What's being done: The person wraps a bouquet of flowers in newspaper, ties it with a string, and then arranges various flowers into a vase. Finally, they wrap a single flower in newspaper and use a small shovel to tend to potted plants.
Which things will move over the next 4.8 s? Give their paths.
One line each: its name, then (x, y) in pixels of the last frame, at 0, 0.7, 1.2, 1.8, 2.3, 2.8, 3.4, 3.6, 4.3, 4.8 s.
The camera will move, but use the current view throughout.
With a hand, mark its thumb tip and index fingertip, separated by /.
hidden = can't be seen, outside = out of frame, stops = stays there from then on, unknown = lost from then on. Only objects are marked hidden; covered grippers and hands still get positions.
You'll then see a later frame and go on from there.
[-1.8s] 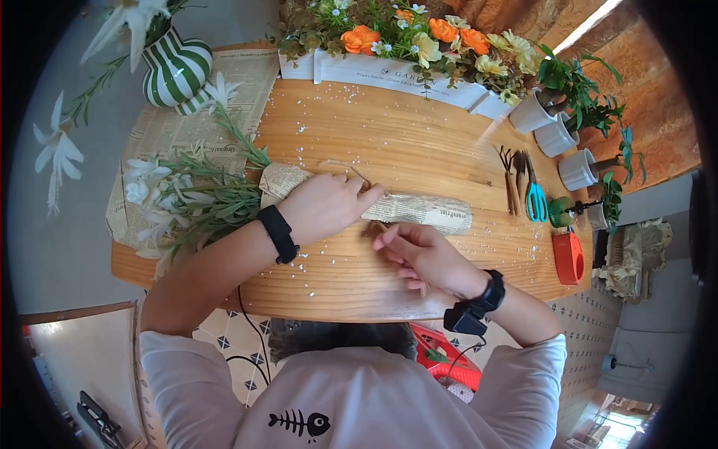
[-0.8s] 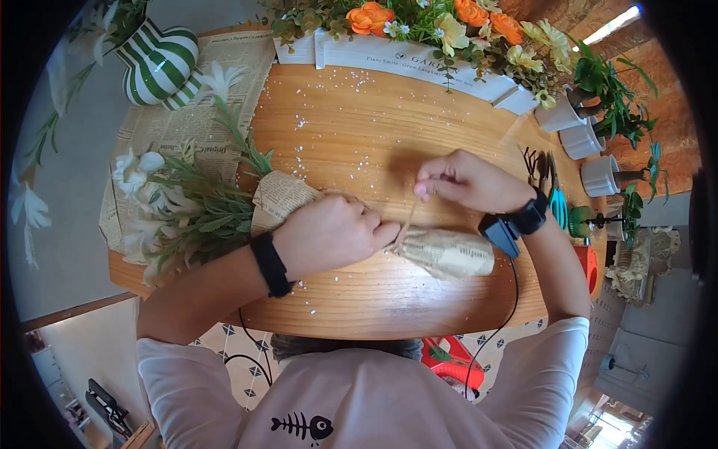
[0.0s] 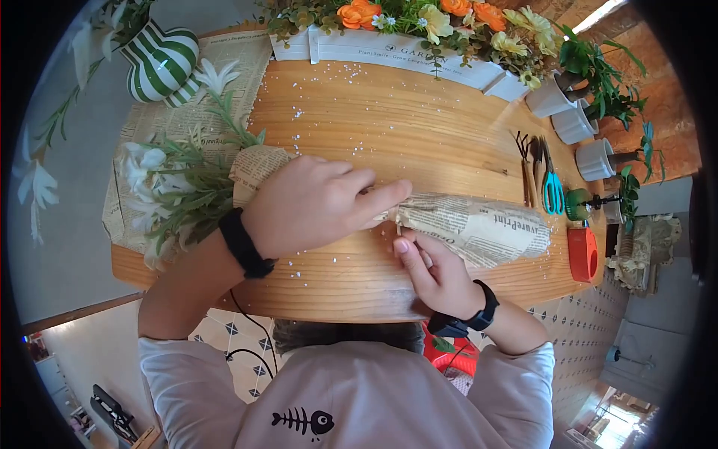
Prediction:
newspaper-wrapped bouquet of white flowers: (275, 185) (276, 195) (276, 199) (285, 200) (292, 208) (305, 207) (313, 208) (311, 207) (304, 198) (307, 218)
tan string: (398, 224) (387, 220) (395, 221) (394, 207) (409, 206) (424, 227) (429, 211) (429, 213) (416, 215) (406, 206)
left hand: (361, 217)/(394, 185) (366, 228)/(367, 211) (375, 226)/(367, 208) (376, 223)/(376, 205) (403, 206)/(402, 187) (413, 224)/(416, 220) (412, 216)/(411, 207) (410, 212)/(405, 203) (394, 209)/(402, 200) (404, 200)/(394, 204)
right hand: (393, 254)/(390, 253) (390, 259)/(388, 249) (392, 260)/(395, 265) (398, 223)/(384, 214) (413, 218)/(418, 199) (416, 216)/(414, 208) (424, 214)/(420, 208) (424, 215)/(424, 208) (408, 221)/(423, 212) (402, 217)/(417, 214)

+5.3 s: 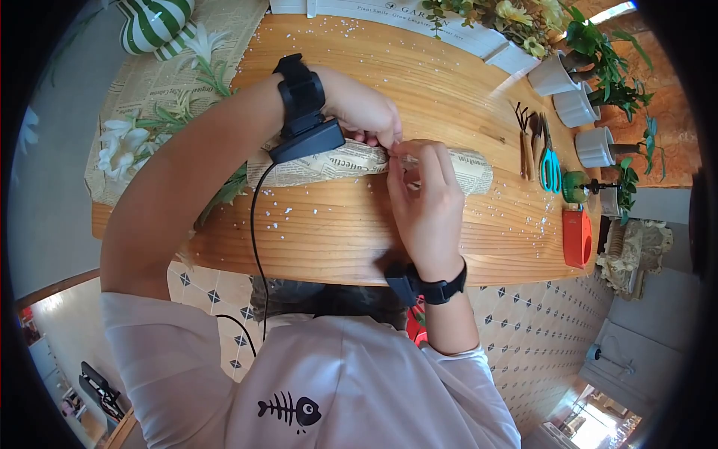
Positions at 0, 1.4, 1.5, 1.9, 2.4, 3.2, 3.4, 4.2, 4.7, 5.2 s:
newspaper-wrapped bouquet of white flowers: (280, 164) (281, 154) (275, 147) (253, 162) (223, 137) hidden hidden (197, 142) (149, 223) (79, 248)
tan string: (393, 152) (398, 159) (209, 104) stops
left hand: (392, 152)/(385, 160) (398, 146)/(376, 138) (398, 132)/(371, 125) (364, 189)/(348, 168) (307, 252)/(300, 197) (533, 327)/(571, 196) (607, 267)/(640, 74) (129, 235)/(119, 177) (153, 305)/(133, 260) (109, 279)/(113, 283)
right hand: (398, 160)/(406, 152) (408, 192)/(401, 177) (401, 190)/(398, 166) (363, 185)/(359, 154) (364, 183)/(372, 150) (349, 227)/(353, 144) (357, 158)/(382, 65) (338, 271)/(332, 177) (338, 279)/(310, 259) (357, 263)/(327, 248)

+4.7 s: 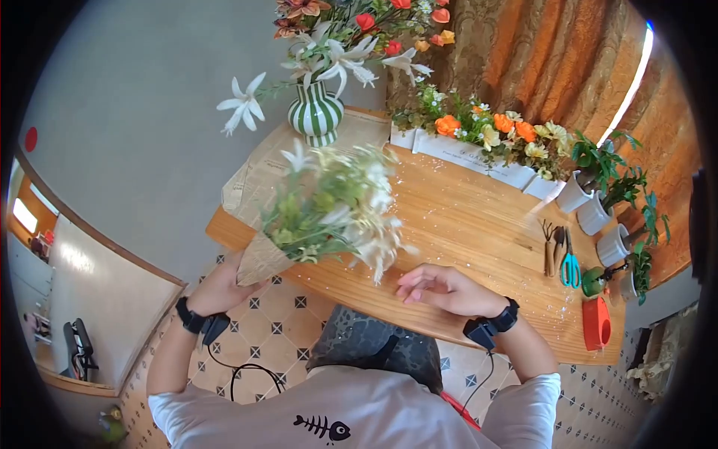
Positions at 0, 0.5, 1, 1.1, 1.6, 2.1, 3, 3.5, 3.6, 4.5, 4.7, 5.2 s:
newspaper-wrapped bouquet of white flowers: (292, 238) (218, 221) (293, 180) (304, 183) (321, 182) stops
green glass spray bottle: (595, 281) (595, 281) (595, 281) (595, 281) (595, 281) (594, 282) (549, 243) (495, 239) (491, 239) (600, 283) (587, 272) (579, 262)
left hand: (263, 289)/(265, 253) (232, 256)/(230, 261) (306, 169)/(311, 171) (314, 171)/(320, 172) (322, 178)/(325, 183) (477, 240)/(481, 243) (566, 258)/(569, 212) (512, 261)/(507, 217) (507, 264)/(504, 215) (578, 292)/(585, 249) (599, 283)/(603, 243) (590, 269)/(601, 229)
right hand: (414, 298)/(400, 285) (428, 289)/(413, 278) (476, 273)/(466, 260) (484, 270)/(475, 259) (528, 260)/(524, 252) (612, 262)/(621, 275) (585, 218)/(581, 210) (560, 203)/(557, 194) (546, 205)/(570, 190) (661, 263)/(637, 255) (650, 248)/(627, 250) (642, 249)/(613, 259)

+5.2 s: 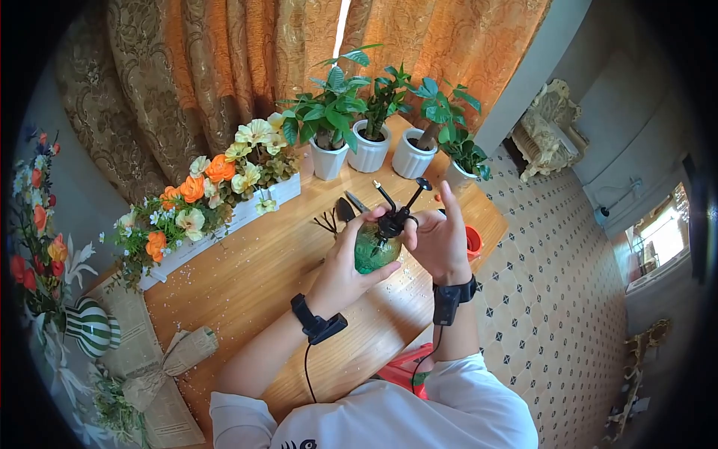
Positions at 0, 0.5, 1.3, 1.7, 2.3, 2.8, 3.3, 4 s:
green glass spray bottle: (379, 244) (386, 247) (426, 229) (425, 213) (442, 209) (439, 209) (419, 211) (403, 206)
left hand: (393, 264)/(374, 210) (404, 272)/(388, 218) (438, 220)/(429, 206) (466, 153)/(449, 182) (478, 159)/(471, 190) (468, 176)/(462, 168) (451, 166)/(439, 162) (428, 139)/(434, 162)
right hand: (448, 185)/(412, 243) (426, 214)/(407, 206) (450, 213)/(442, 198) (440, 182)/(439, 180) (454, 180)/(453, 176) (453, 180)/(452, 180) (430, 182)/(432, 175) (408, 176)/(409, 170)

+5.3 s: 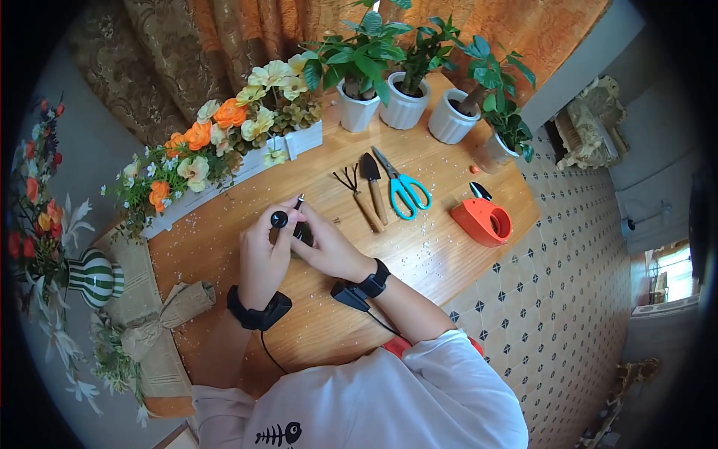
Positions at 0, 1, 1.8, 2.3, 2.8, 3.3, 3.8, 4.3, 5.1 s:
left hand: (289, 215)/(296, 218) (293, 244)/(284, 211) (239, 327)/(225, 302) (228, 302)/(220, 282) (208, 268)/(204, 247) (236, 340)/(229, 320) (219, 336)/(209, 316) (206, 227)/(198, 209) (218, 251)/(212, 229)
right hand: (287, 239)/(286, 207) (377, 200)/(390, 198) (377, 203)/(388, 204) (372, 198)/(388, 197) (372, 196)/(386, 194) (403, 239)/(418, 236) (401, 329)/(400, 326) (404, 298)/(404, 296) (399, 308)/(399, 303)

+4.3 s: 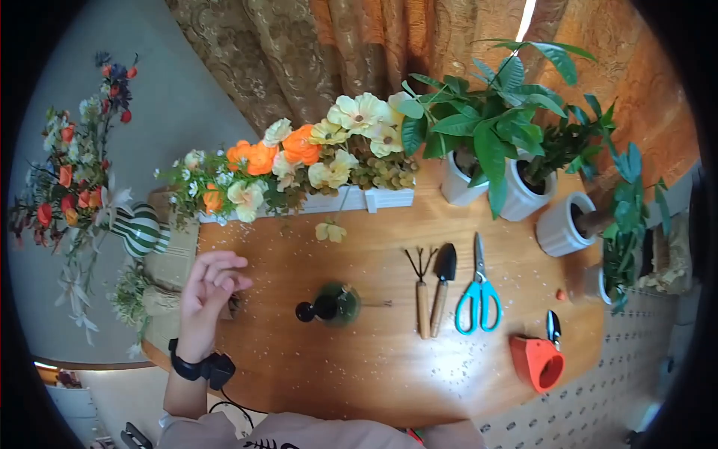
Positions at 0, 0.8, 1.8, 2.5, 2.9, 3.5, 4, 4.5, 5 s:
small shovel with wooden handle: (443, 282) (443, 282) (443, 282) (441, 282) (537, 317) (636, 306) stops
left hand: (230, 281)/(229, 254) (241, 298)/(244, 271) (241, 391)/(241, 364) (215, 348)/(215, 325) (204, 326)/(201, 302) (224, 305)/(221, 291) (232, 288)/(233, 274) (229, 291)/(230, 277) (221, 294)/(221, 281)
right hand: (430, 373)/(432, 370) (420, 379)/(424, 374) outside (431, 316)/(451, 312) (561, 346)/(560, 333) (653, 312)/(653, 308) (644, 311)/(643, 308) (649, 300)/(649, 298) (649, 306)/(651, 303)

